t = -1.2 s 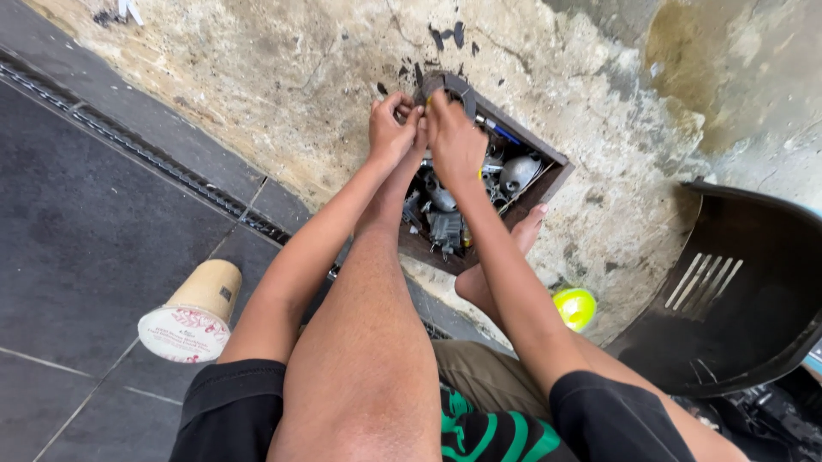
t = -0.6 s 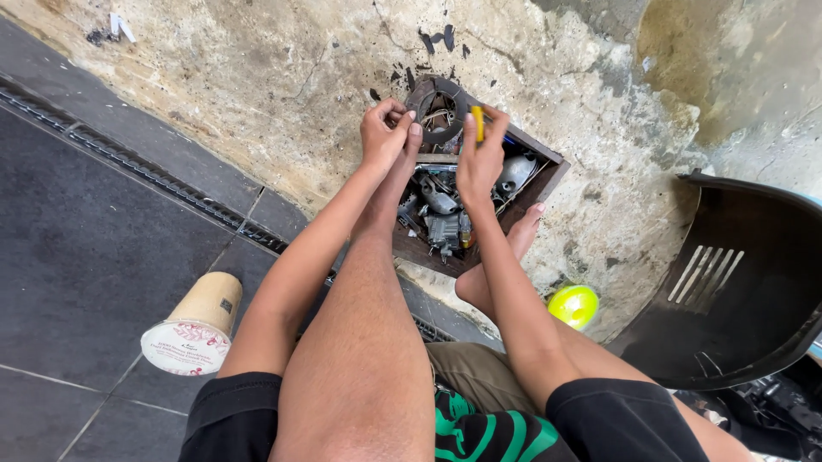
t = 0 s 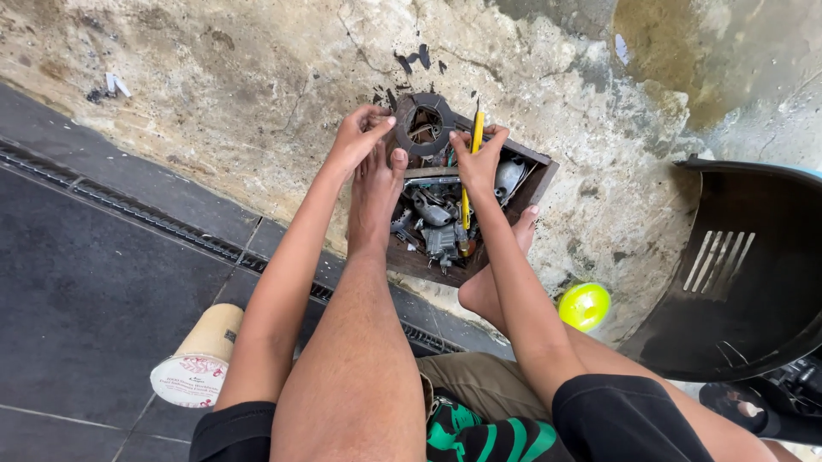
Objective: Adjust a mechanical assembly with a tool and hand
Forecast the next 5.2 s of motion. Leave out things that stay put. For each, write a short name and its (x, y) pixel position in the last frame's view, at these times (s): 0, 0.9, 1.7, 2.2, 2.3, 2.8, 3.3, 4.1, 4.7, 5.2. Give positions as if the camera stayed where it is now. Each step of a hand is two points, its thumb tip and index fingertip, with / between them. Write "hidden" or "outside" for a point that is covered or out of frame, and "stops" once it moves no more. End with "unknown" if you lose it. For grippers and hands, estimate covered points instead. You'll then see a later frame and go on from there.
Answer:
yellow utility knife: (478, 130) (457, 104) (409, 134) (409, 126) (409, 124) (409, 115) (400, 104) (408, 119) (417, 113) (405, 130)
dark segmented ring disc: (423, 123) (414, 117) (414, 115) (415, 107) (414, 104) (418, 104) (414, 102) (411, 105) (407, 114) (412, 112)
right hand: (453, 133)/(483, 126) (442, 106)/(465, 93) (404, 137)/(402, 128) (405, 127)/(406, 124) (405, 125)/(406, 123) (405, 117)/(410, 115) (403, 109)/(409, 113) (406, 126)/(408, 117) (413, 119)/(414, 111) (403, 137)/(400, 127)

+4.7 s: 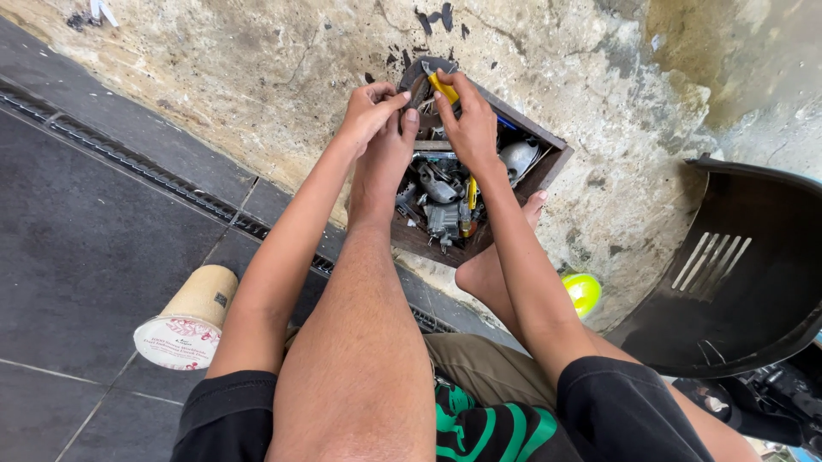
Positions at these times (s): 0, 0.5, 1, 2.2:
yellow utility knife: (442, 86) (426, 104) (433, 99) (429, 114)
right hand: (437, 92)/(438, 84) (423, 112)/(420, 100) (427, 91)/(432, 91) (421, 107)/(425, 104)

